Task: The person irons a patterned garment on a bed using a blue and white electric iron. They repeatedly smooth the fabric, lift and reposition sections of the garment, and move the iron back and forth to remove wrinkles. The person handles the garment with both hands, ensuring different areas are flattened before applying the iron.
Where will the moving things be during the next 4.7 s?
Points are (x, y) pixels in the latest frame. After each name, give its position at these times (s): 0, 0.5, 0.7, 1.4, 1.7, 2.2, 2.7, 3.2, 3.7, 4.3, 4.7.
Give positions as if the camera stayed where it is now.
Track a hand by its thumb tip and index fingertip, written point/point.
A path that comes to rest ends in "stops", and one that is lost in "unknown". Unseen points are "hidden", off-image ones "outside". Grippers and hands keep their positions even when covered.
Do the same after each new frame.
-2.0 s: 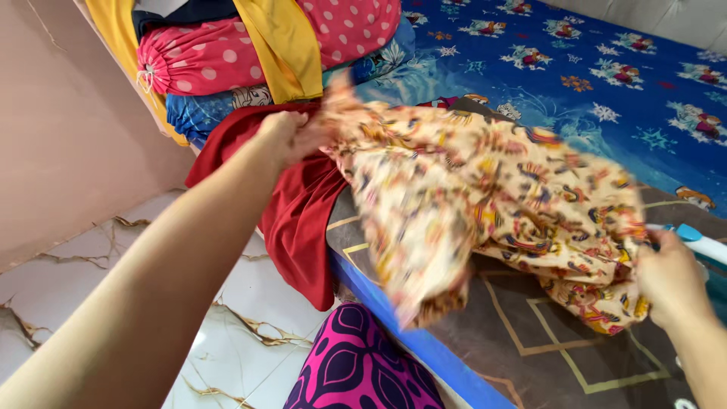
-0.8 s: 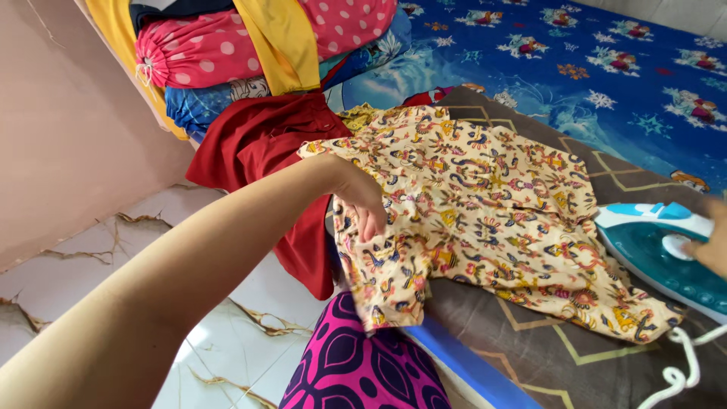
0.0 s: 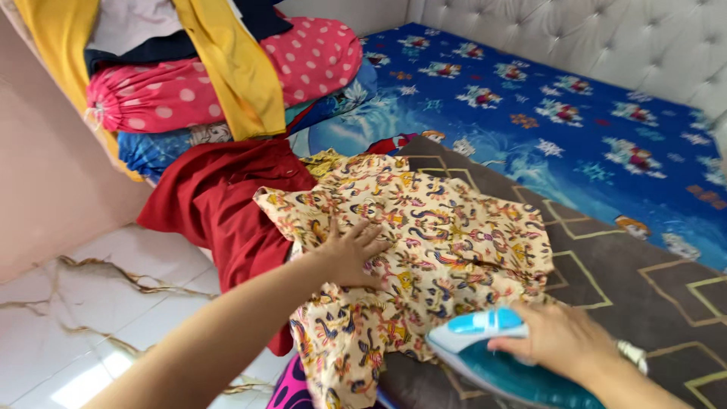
cream patterned shirt: (420, 250) (409, 258) (404, 263) (417, 249) (398, 247) (384, 249) (387, 236) (396, 226) (394, 239) (403, 233) (427, 239)
blue and white electric iron: (511, 364) (476, 351) (490, 299) (454, 321) (441, 282) (425, 276) (403, 272) (399, 278) (438, 283) (364, 280) (348, 257)
left hand: (385, 285)/(388, 239) (373, 266)/(374, 232) (380, 267)/(375, 227) (307, 227)/(285, 233) (314, 238)/(305, 244) (292, 224)/(296, 225) (303, 234)/(311, 232) (310, 222)/(269, 180) (300, 208)/(293, 200) (295, 225)/(270, 176) (292, 224)/(271, 173)
right hand: (497, 347)/(518, 324) (462, 349)/(471, 298) (467, 270)/(493, 267) (444, 308)/(466, 288) (420, 271)/(450, 260) (403, 262)/(435, 247) (384, 251)/(412, 247) (381, 258)/(405, 252) (419, 259)/(445, 259) (347, 272)/(371, 257) (330, 257)/(358, 239)

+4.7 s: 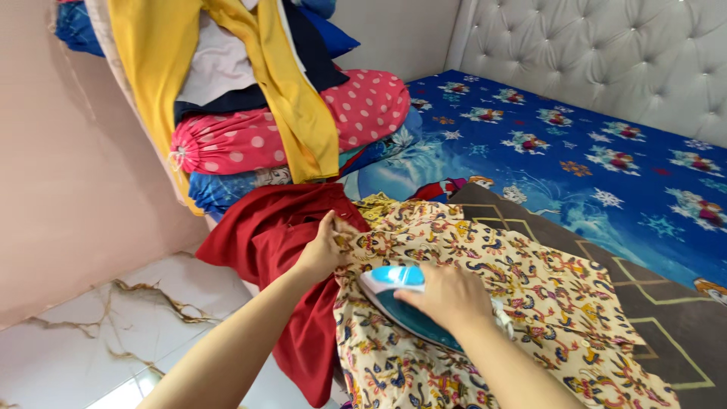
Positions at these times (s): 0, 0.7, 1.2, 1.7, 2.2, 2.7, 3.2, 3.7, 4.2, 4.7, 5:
cream patterned shirt: (488, 290) (488, 295) (466, 315) (482, 316) (473, 318) (475, 305) (480, 322) (453, 323) (462, 316) (473, 336) (525, 293)
blue and white electric iron: (415, 307) (395, 322) outside outside outside (563, 404) outside (611, 362) (614, 343) (641, 338) (675, 289)
left hand: (348, 262)/(330, 210) (346, 260)/(335, 207) (411, 328)/(417, 304) (433, 333)/(446, 299) (448, 320)/(449, 287) (443, 305)/(446, 271) (437, 295)/(434, 277) (434, 265)/(422, 251) (424, 247)/(405, 228) (420, 229)/(420, 224) (452, 194)/(459, 183)
right hand: (393, 303)/(420, 286) (376, 318)/(401, 291) outside/(570, 400) outside (609, 399)/(622, 378) (539, 393)/(547, 375) outside/(627, 397) (619, 309)/(625, 319) (598, 295)/(626, 323) (627, 297)/(640, 316) (654, 250)/(676, 268)

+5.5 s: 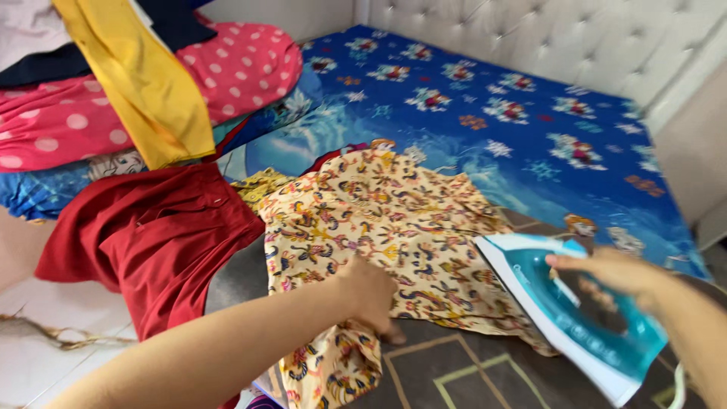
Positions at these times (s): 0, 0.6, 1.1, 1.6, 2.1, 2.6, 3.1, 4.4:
cream patterned shirt: (392, 239) (404, 242) (389, 248) (382, 247) (382, 242) (380, 246) (383, 250) (394, 252)
blue and white electric iron: (574, 312) (560, 357) (570, 263) (597, 274) (588, 269) (583, 272) (592, 288) (594, 282)
left hand: (388, 335)/(378, 303) (319, 298)/(326, 283) (337, 277)/(321, 248) (296, 270)/(267, 279) (290, 265)/(272, 261) (287, 236)/(281, 247) (269, 221)/(276, 225) (333, 275)/(344, 274)
right hand: (545, 263)/(576, 286) (539, 315)/(551, 328) (581, 287)/(599, 268) (595, 315)/(606, 302) (584, 309)/(593, 301) (611, 307)/(670, 291) (460, 339)/(465, 321) (592, 289)/(612, 280)

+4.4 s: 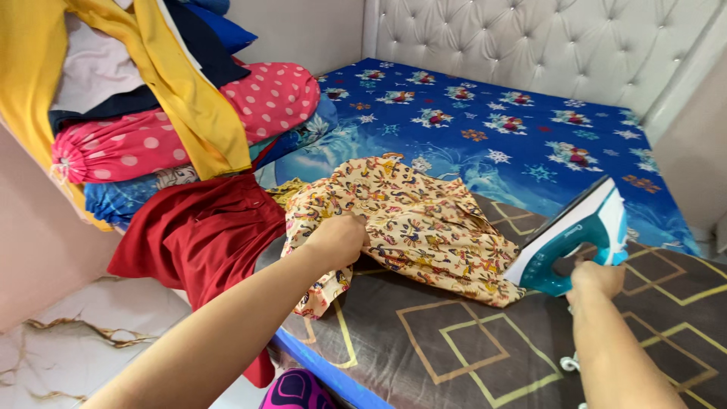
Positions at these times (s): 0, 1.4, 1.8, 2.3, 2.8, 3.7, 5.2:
cream patterned shirt: (403, 227) (398, 228) (403, 217) (378, 207) (413, 201) (393, 261) (401, 261)
blue and white electric iron: (570, 241) (573, 225) stops
left hand: (354, 248)/(363, 248) (331, 246)/(337, 233) (327, 215)/(333, 207) (284, 206)/(282, 197) (257, 135)/(252, 129) (313, 235)/(287, 229) (338, 229)/(337, 216)
right hand: (579, 257)/(596, 248) (507, 267)/(516, 271) (492, 272)/(494, 277) (516, 230)/(515, 224) (543, 252)/(547, 247) (539, 306)/(535, 307) (596, 271)/(627, 272)

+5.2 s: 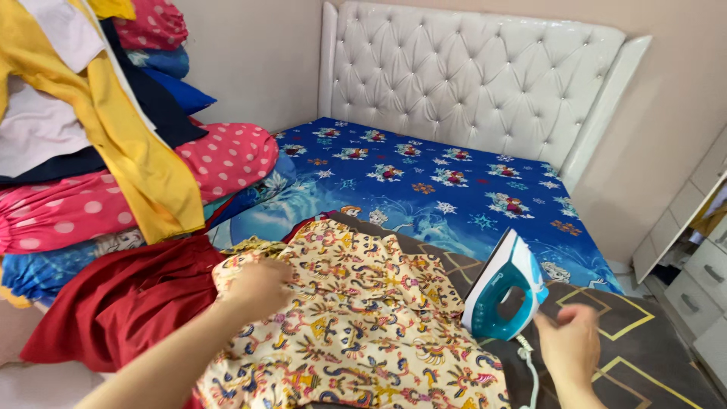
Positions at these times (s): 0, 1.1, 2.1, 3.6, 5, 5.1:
cream patterned shirt: (352, 324) (310, 305) (318, 322) (320, 315) (317, 301) (319, 302)
blue and white electric iron: (505, 287) (542, 272) (529, 272) (450, 340) (316, 371) (313, 360)
left hand: (286, 294)/(286, 280) (466, 329)/(457, 332) (459, 327)/(445, 303) (232, 319)/(194, 342) (203, 311)/(225, 311) (204, 311)/(226, 310)
right hand: (537, 321)/(563, 320) (556, 302)/(569, 281) (569, 285)/(589, 264) (456, 332)/(474, 315) (346, 387)/(362, 354) (336, 367)/(355, 332)

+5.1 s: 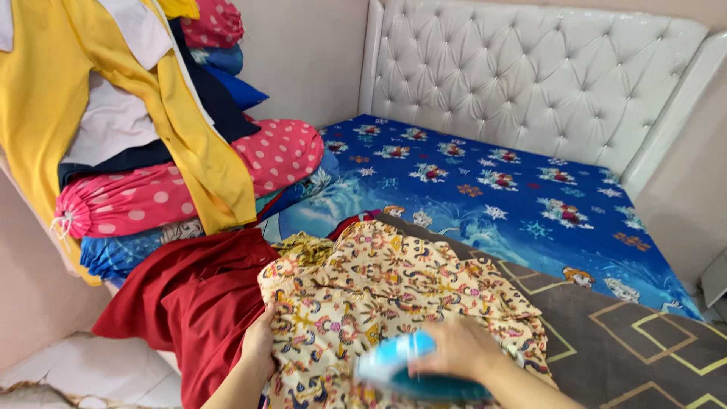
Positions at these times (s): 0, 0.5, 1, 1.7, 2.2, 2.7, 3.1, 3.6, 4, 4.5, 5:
cream patterned shirt: (398, 307) (396, 306) (379, 290) (396, 286) (386, 290) (396, 291) (413, 301) (415, 313) (414, 310) (387, 310) (396, 329)
blue and white electric iron: (420, 370) (381, 379) (369, 366) (346, 312) (338, 352) (318, 355) (332, 339) (329, 337) (324, 312) (449, 340) (517, 368)
left hand: (273, 304)/(292, 306) (277, 308)/(292, 307) (273, 317)/(272, 329) (255, 336)/(252, 344) (282, 297)/(264, 281) (283, 301)/(275, 286) (256, 294)/(258, 299) (260, 358)/(258, 360) (248, 335)/(237, 340) (331, 313)/(334, 303) (328, 361)/(337, 328)
right hand: (410, 374)/(426, 339) (381, 384)/(396, 352) (368, 376)/(380, 343) (322, 306)/(350, 289) (331, 356)/(356, 327) (317, 366)/(336, 333) (310, 334)/(334, 312) (315, 336)/(328, 312) (301, 305)/(323, 284) (423, 315)/(437, 303) (493, 348)/(520, 328)

